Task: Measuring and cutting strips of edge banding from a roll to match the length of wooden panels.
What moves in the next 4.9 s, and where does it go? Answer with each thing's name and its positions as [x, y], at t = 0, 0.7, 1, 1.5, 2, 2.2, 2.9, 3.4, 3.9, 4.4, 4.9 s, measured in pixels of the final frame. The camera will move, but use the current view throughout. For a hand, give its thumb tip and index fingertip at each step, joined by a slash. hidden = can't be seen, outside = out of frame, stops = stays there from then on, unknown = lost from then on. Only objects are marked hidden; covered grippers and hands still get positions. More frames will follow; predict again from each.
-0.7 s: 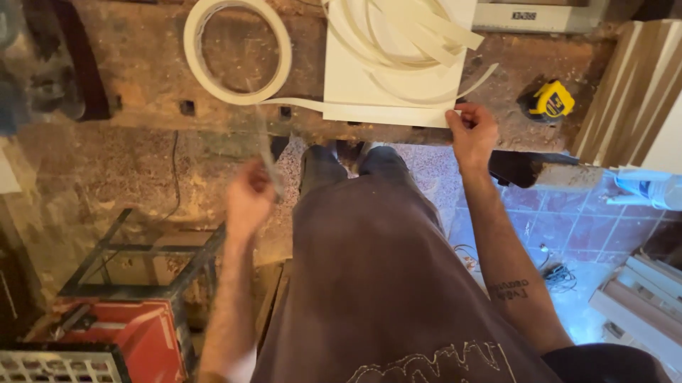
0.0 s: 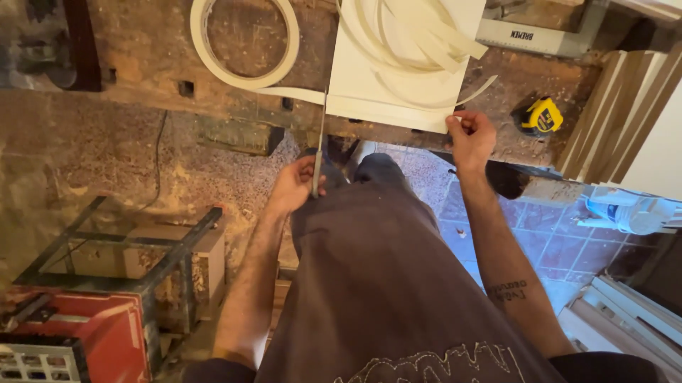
grey-handled scissors: [319, 154] [290, 150] [256, 107] [207, 97] [217, 113] [220, 112] [313, 145] [306, 152] [275, 144] [269, 116] [285, 114]
roll of cream edge banding: [245, 34] [245, 34] [245, 34] [233, 9] [232, 23] [232, 23] [232, 23] [232, 23] [232, 23] [250, 32] [262, 21]
cream edge banding strip: [388, 114] [386, 75] [386, 75] hidden hidden hidden hidden hidden hidden hidden hidden
cream edge banding strip: hidden hidden hidden [359, 100] [387, 114] [388, 115] [387, 111] [395, 76] [378, 99] stops
cream edge banding strip: hidden hidden hidden hidden hidden hidden hidden hidden hidden [314, 96] [388, 113]
left hand: [326, 179]/[324, 161] [297, 185]/[288, 160] [260, 123]/[261, 114] [219, 100]/[214, 100] [232, 121]/[222, 118] [235, 124]/[225, 119] [322, 173]/[314, 154] [314, 183]/[305, 161] [278, 181]/[276, 156] [271, 137]/[272, 124] [285, 137]/[282, 123]
right hand: [449, 117]/[456, 115] [439, 100]/[474, 69] [297, 123]/[294, 111] [404, 112]/[411, 108] [452, 112]/[456, 116] [453, 113]/[456, 117] [452, 116]/[455, 120] [459, 100]/[462, 105] [347, 127]/[352, 109] [361, 113]/[362, 111] [454, 119]/[460, 117]

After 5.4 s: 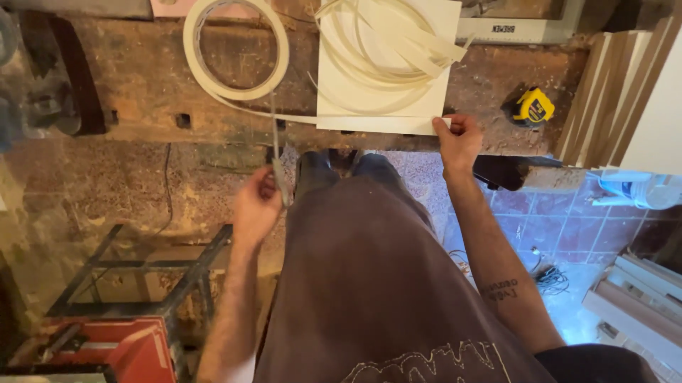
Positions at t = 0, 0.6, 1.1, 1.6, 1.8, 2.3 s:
grey-handled scissors: [277, 160] [305, 169] [308, 160] [306, 163] [305, 163] [288, 169]
cream edge banding strip: [377, 124] [373, 124] [376, 118] [375, 121] [374, 120] [374, 85]
left hand: [285, 188]/[282, 170] [307, 198]/[305, 179] [314, 185]/[309, 169] [314, 188]/[306, 169] [312, 187]/[305, 170] [293, 198]/[286, 177]

